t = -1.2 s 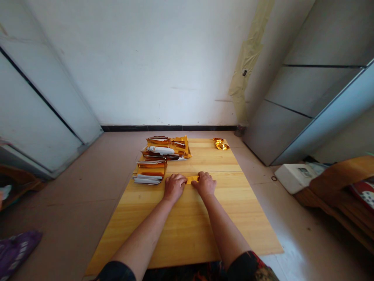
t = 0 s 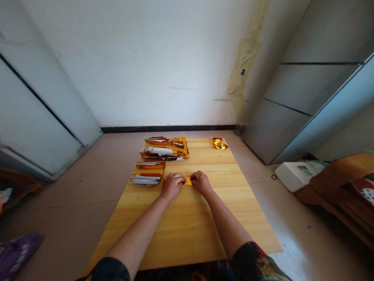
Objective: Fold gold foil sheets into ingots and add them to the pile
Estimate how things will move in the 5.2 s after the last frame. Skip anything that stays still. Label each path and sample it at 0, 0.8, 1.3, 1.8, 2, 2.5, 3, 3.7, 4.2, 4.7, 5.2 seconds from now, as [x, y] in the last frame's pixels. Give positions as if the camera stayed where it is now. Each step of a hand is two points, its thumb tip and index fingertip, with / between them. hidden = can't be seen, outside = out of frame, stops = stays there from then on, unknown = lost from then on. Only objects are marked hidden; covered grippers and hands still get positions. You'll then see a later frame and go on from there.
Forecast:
right hand: [194, 180]/[190, 179] [195, 181]/[190, 181] [199, 180]/[193, 181] [197, 176]/[198, 168] [189, 177]/[195, 166] [203, 176]/[207, 166] [189, 182]/[197, 169] [199, 183]/[198, 175] [200, 183]/[198, 179] [198, 185]/[196, 184] [198, 186]/[195, 185]

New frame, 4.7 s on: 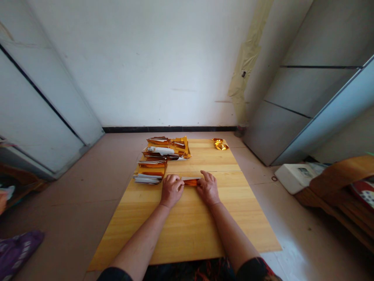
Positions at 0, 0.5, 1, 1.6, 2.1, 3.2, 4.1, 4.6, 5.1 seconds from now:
left hand: [182, 184]/[184, 186] [184, 186]/[187, 180] [184, 186]/[189, 180] [184, 182]/[185, 181] [183, 182]/[185, 180] [185, 184]/[189, 182] [183, 190]/[191, 184] [188, 194]/[192, 185] [190, 191]/[193, 186]

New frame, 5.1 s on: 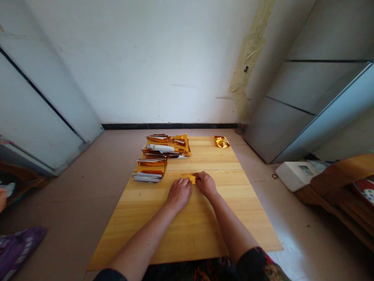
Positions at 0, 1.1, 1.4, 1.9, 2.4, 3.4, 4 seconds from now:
left hand: [191, 190]/[193, 184] [185, 182]/[186, 182] [184, 182]/[185, 182] stops
right hand: [200, 180]/[195, 182] [197, 182]/[196, 181] [201, 182]/[197, 180] [207, 180]/[201, 179] [193, 178]/[201, 166] [189, 182]/[197, 168] [201, 179]/[198, 173]

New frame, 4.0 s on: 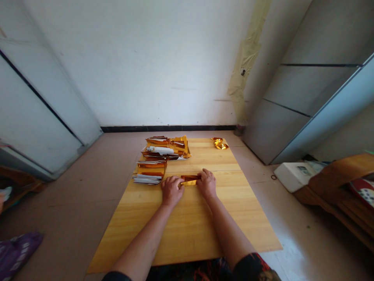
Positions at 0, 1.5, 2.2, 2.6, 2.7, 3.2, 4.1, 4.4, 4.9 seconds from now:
gold foil sheet with white backing: [190, 180] [191, 185] [192, 186] [192, 190] [192, 190] [192, 188] [189, 183] stops
left hand: [182, 186]/[184, 182] [179, 189]/[186, 187] [179, 195]/[187, 194] [180, 204]/[188, 197] [180, 204]/[188, 197] [178, 194]/[186, 189] [179, 186]/[186, 184] [178, 187]/[186, 183] [179, 184]/[185, 180]
right hand: [201, 180]/[197, 175] [201, 191]/[194, 187] [198, 193]/[195, 194] [205, 202]/[198, 198] [206, 203]/[198, 197] [205, 191]/[199, 188] [199, 185]/[196, 179] [199, 184]/[196, 182] [199, 182]/[197, 181]

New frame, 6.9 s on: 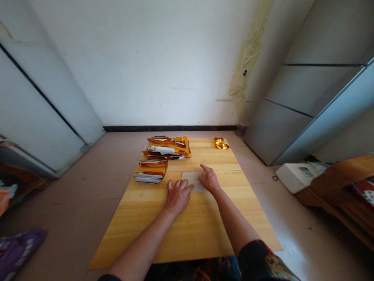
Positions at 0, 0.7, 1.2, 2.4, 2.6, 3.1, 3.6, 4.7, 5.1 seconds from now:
right hand: [201, 178]/[200, 165] [198, 178]/[195, 172] [195, 181]/[193, 181] [200, 190]/[197, 186] [202, 191]/[198, 187] [203, 190]/[199, 187] [200, 193]/[195, 189] [196, 191]/[196, 190] [200, 191]/[196, 189]

